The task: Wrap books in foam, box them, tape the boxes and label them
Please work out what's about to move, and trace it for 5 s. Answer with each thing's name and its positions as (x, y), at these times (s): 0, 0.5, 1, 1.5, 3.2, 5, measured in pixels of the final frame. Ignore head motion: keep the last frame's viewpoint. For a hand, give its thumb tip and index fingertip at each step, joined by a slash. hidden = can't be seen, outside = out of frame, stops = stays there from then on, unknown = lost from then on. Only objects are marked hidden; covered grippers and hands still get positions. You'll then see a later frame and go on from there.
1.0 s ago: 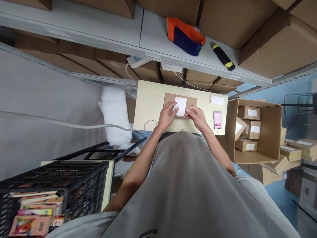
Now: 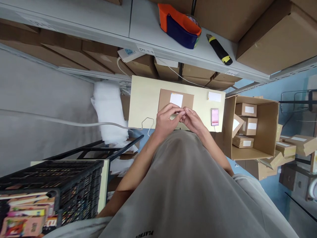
flat cardboard box with white label: (176, 104) (176, 104) (176, 104) (176, 104) (247, 126) (231, 105)
small cardboard box with white label: (236, 124) (236, 124) (236, 124) (236, 124) hidden (228, 124)
left hand: (184, 111)/(185, 112) (173, 108)/(174, 110) (140, 95)/(144, 103) (106, 87)/(115, 95) (243, 132)/(243, 122) (228, 125)/(223, 122)
right hand: (184, 107)/(185, 115) (184, 102)/(183, 112) (177, 103)/(178, 111) (173, 107)/(176, 111) (253, 142)/(252, 139) (230, 128)/(230, 128)

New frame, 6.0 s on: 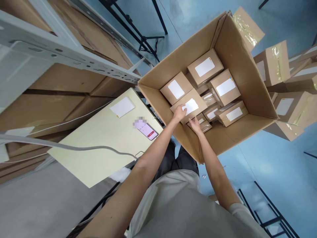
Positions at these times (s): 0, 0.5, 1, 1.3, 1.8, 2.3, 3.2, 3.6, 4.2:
flat cardboard box with white label: (189, 106) (184, 114) stops
left hand: (186, 109)/(186, 105) (154, 145)/(157, 144) outside outside outside outside outside outside outside
right hand: (188, 117)/(191, 114) (168, 137)/(175, 125) outside outside outside outside outside outside outside

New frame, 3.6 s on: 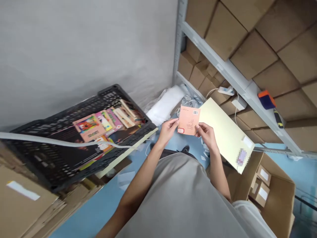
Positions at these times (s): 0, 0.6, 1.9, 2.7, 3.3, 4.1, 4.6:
pink book with picture on cover: (189, 120) (232, 136) (235, 112) (246, 117) (246, 114) (243, 115) (243, 116)
left hand: (180, 121)/(181, 119) (229, 133)/(224, 133) (235, 115)/(233, 115) (244, 115)/(239, 113) (247, 120)/(244, 119) (236, 111)/(232, 111) (236, 112)/(231, 112)
right hand: (195, 126)/(193, 127) (240, 140)/(235, 137) (233, 115)/(230, 117) (250, 119)/(244, 119) (246, 117)/(241, 116) (249, 119)/(243, 118) (249, 119)/(243, 118)

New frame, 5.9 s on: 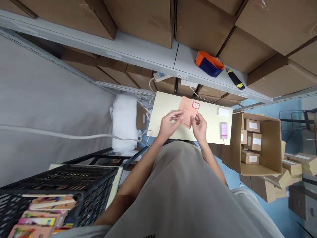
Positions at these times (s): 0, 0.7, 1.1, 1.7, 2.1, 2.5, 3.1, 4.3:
left hand: (183, 117)/(183, 113) (182, 115)/(183, 114) (177, 112)/(177, 112) (181, 114)/(177, 112) (184, 119)/(185, 111) (180, 115)/(181, 115) (184, 117)/(183, 115) (177, 111)/(173, 111)
right hand: (190, 115)/(189, 113) (186, 116)/(188, 111) (192, 115)/(189, 115) (195, 113)/(194, 111) (191, 114)/(189, 113) (193, 116)/(190, 114) (182, 119)/(184, 114) (195, 112)/(192, 107)

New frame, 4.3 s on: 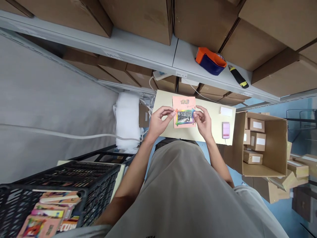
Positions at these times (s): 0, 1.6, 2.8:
pink book with picture on cover: (184, 112) (209, 118) (166, 108)
left hand: (176, 113)/(172, 112) (206, 125)/(211, 120) (159, 113)/(160, 108)

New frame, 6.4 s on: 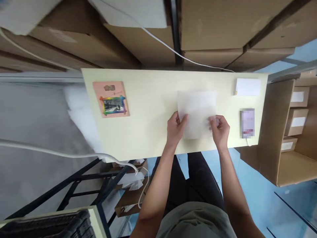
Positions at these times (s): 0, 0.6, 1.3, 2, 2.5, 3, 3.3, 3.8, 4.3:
pink book with picture on cover: (111, 99) (111, 99) (111, 99) (111, 99) (111, 99) (111, 99) (109, 101) (107, 107) (186, 115)
white foam sheet: (197, 114) (201, 114) (195, 112) (188, 114) (191, 115) (200, 116) stops
left hand: (189, 114)/(187, 113) (201, 118)/(204, 113) (185, 117)/(179, 113) (155, 111)/(148, 107) (182, 123)/(182, 109) (92, 112)/(79, 102) (90, 111)/(77, 102) (91, 109)/(98, 108) (180, 119)/(182, 118)
right hand: (210, 116)/(210, 120) (216, 117)/(215, 117) (183, 132)/(177, 126) (178, 122)/(186, 107) (185, 121)/(188, 107) (123, 115)/(119, 96) (110, 112)/(108, 93) (108, 113)/(110, 96) (194, 119)/(195, 111)

